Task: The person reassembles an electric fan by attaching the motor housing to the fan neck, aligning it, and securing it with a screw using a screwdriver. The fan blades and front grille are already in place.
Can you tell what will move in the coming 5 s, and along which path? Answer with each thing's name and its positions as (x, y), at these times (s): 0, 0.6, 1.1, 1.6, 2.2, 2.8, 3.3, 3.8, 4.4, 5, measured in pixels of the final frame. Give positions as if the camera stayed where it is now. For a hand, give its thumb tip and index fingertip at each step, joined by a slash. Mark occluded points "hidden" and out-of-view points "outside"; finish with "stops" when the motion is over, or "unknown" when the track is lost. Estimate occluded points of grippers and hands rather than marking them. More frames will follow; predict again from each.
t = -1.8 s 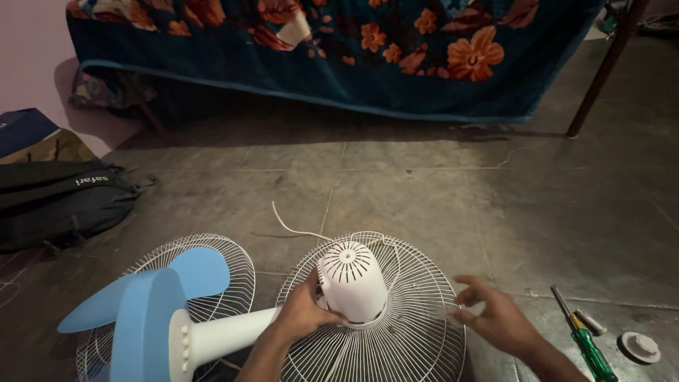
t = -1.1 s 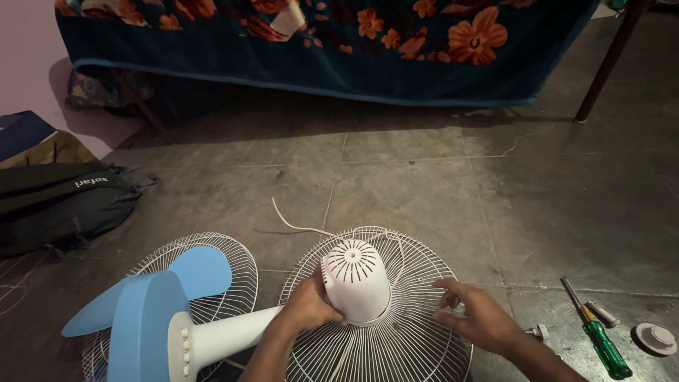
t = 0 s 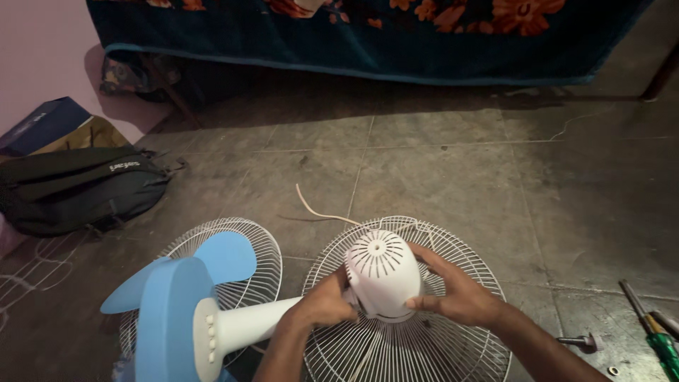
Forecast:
white vented motor housing cover: (383, 273) (391, 272) (393, 273) (391, 268) (392, 268) (390, 269) (390, 271) (394, 269) stops
left hand: (358, 322)/(361, 265) (354, 305)/(345, 293) (346, 298)/(346, 281) (344, 296)/(344, 279) (349, 298)/(345, 283) (351, 295)/(347, 283) (354, 296)/(349, 281) (354, 296)/(347, 272) (353, 295)/(353, 278) (341, 296)/(337, 286)

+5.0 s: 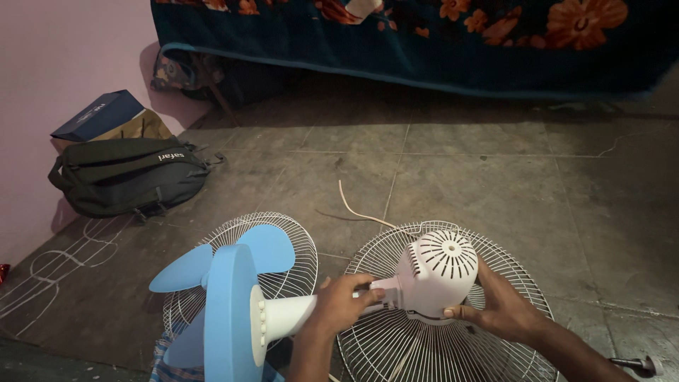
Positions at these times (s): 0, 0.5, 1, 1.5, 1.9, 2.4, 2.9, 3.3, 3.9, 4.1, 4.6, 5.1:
left hand: (381, 296)/(375, 286) (379, 277)/(353, 307) (384, 282)/(346, 304) (373, 270)/(338, 294) (370, 254)/(351, 274) (386, 260)/(381, 267) (395, 300)/(393, 286) (389, 296)/(393, 289) (395, 296)/(391, 283) stops
right hand: (441, 314)/(451, 254) (440, 312)/(451, 253) (441, 313)/(452, 252) (445, 309)/(452, 246) (449, 313)/(451, 248) (443, 316)/(446, 250) (444, 323)/(445, 234) (427, 301)/(436, 220) (433, 306)/(441, 229) (436, 301)/(447, 225) (430, 312)/(442, 232) (434, 317)/(441, 233)

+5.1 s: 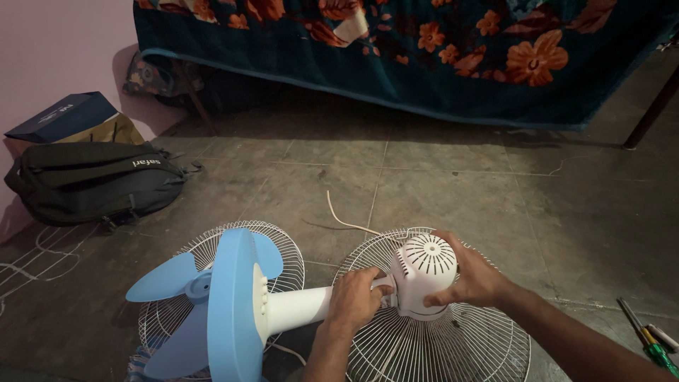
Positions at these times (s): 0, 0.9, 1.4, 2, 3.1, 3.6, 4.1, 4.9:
white vented motor housing cover: (425, 275) (425, 277) (431, 273) (434, 270) (435, 264) (431, 263) (434, 268) (419, 272)
right hand: (426, 303)/(428, 232) (425, 308)/(429, 235) (432, 304)/(434, 234) (438, 303)/(437, 233) (435, 295)/(437, 227) (432, 291)/(440, 226) (430, 296)/(443, 231) (425, 299)/(409, 231)

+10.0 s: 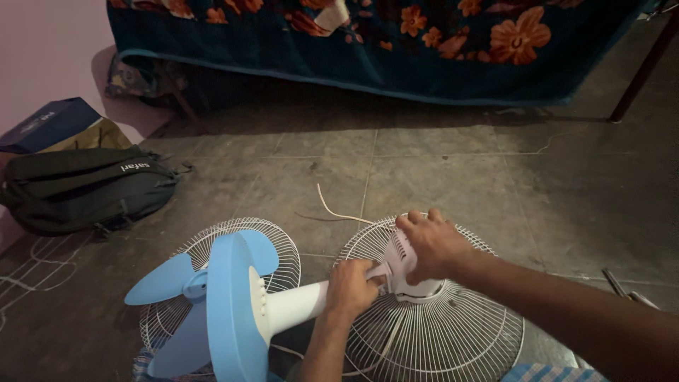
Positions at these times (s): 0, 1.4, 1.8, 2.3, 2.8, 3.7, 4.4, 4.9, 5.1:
white vented motor housing cover: (412, 262) (414, 254) (424, 242) (440, 244) (421, 254) (427, 259) stops
left hand: (384, 278)/(381, 265) (385, 287)/(375, 271) (352, 308)/(349, 286) (361, 302)/(358, 289) (359, 302)/(356, 289) (385, 301)/(380, 271) (400, 286)/(392, 284) (403, 280)/(391, 278) (402, 281)/(391, 278)
right hand: (417, 283)/(400, 222) (431, 279)/(400, 216) (440, 267)/(414, 204) (449, 275)/(434, 200) (438, 281)/(404, 217) (443, 286)/(406, 222) (435, 287)/(407, 221) (439, 284)/(406, 226) (437, 282)/(406, 229)

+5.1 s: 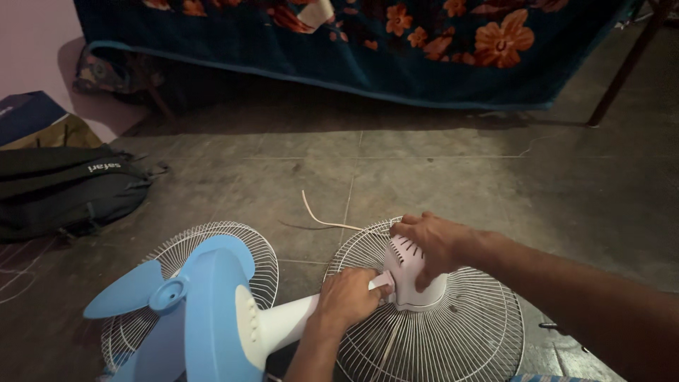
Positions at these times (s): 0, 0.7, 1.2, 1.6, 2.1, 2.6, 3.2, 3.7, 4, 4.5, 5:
table fan body with blue base, white neck and rear grille: (295, 319) (295, 318) (298, 316) (297, 316) (302, 316) (301, 316) (313, 317) (323, 318) (330, 317) (328, 316) (324, 314)
left hand: (390, 289)/(379, 285) (389, 293)/(373, 264) (386, 293)/(380, 287) (380, 302)/(370, 281) (349, 313)/(352, 295) (350, 312)/(350, 298) (427, 300)/(396, 228) (449, 277)/(396, 231) (455, 276)/(401, 235) (450, 278)/(406, 239) (366, 348)/(339, 274)
right hand: (426, 289)/(393, 234) (425, 296)/(394, 238) (425, 295)/(394, 236) (426, 293)/(396, 235) (426, 296)/(398, 238) (423, 297)/(394, 239) (428, 233)/(412, 194) (577, 274)/(585, 268) (502, 293)/(516, 301) (485, 306)/(510, 323) (540, 292)/(565, 282)

